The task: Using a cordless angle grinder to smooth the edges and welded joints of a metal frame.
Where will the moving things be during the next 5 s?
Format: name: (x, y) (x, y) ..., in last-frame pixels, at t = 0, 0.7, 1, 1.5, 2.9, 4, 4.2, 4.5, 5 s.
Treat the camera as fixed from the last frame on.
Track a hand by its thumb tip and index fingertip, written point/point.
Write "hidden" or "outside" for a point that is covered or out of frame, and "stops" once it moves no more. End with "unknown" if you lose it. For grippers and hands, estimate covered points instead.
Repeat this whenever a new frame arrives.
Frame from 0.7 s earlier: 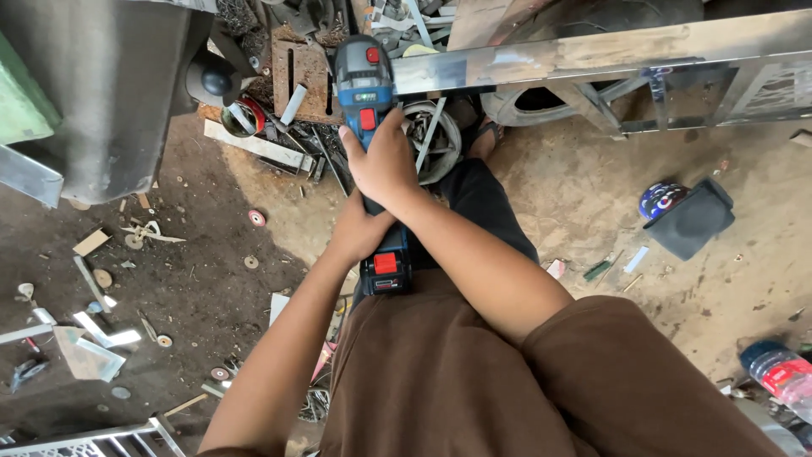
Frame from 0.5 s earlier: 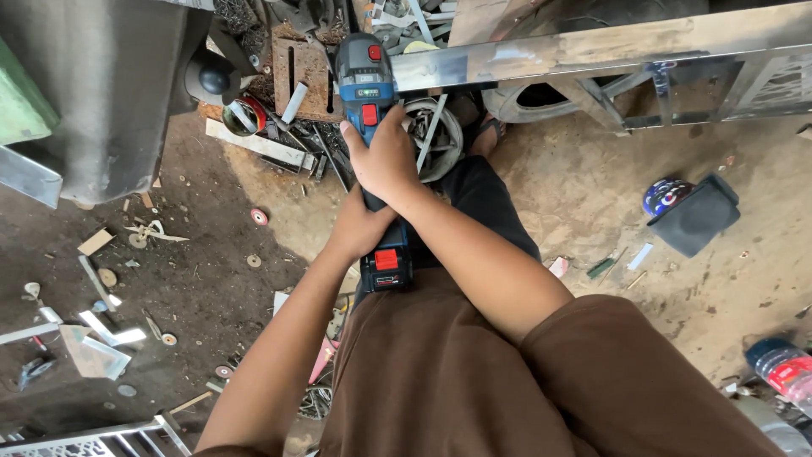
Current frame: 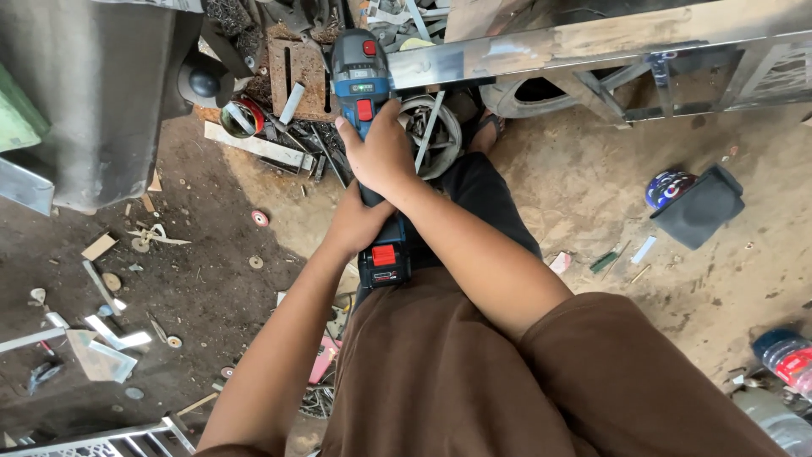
blue cordless angle grinder: (372, 159) (341, 170) (340, 180) (377, 157) (349, 197) (413, 179) (407, 180) (405, 179) (398, 180)
left hand: (405, 194)/(381, 185) (379, 200)/(359, 196) (379, 211)/(357, 207) (408, 196)/(383, 188) (388, 224)/(365, 217) (442, 218)/(428, 200) (435, 217)/(421, 200) stops
right hand: (338, 121)/(382, 109) (299, 136)/(344, 121) (298, 150)/(343, 134) (346, 119)/(390, 109) (310, 169)/(352, 150) (392, 154)/(420, 134) (386, 157)/(415, 135) (383, 155)/(411, 134) (363, 156)/(390, 137)

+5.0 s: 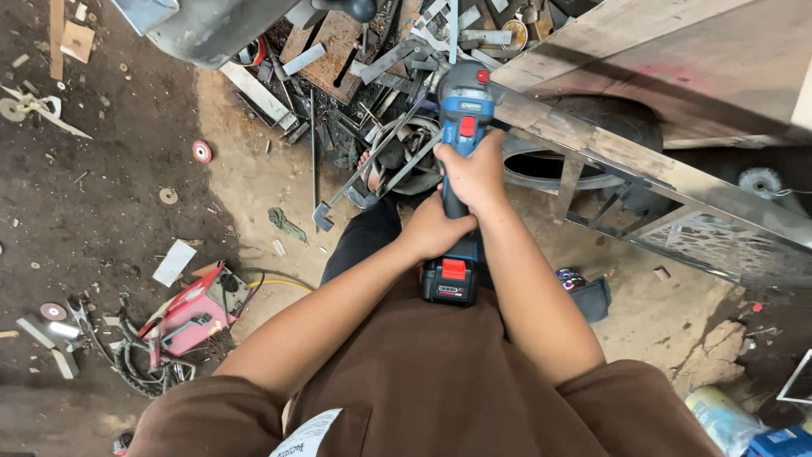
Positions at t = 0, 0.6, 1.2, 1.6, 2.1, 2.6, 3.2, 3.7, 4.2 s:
blue cordless angle grinder: (459, 180) (462, 176) (467, 179) (487, 179) (512, 190) (548, 199) (637, 228) (646, 271) (792, 337)
left hand: (482, 220)/(463, 208) (481, 218)/(469, 210) (488, 218)/(477, 215) (509, 218)/(497, 213) (532, 231)/(512, 214) (560, 243)/(547, 234) (618, 340)/(604, 260) (490, 324)/(489, 304) (439, 305)/(433, 285)
right hand: (439, 145)/(468, 141) (441, 138)/(471, 135) (445, 140)/(477, 137) (482, 138)/(507, 137) (506, 152)/(536, 153) (538, 160)/(570, 162) (664, 210)/(610, 180) (699, 273)/(659, 223) outside/(798, 304)

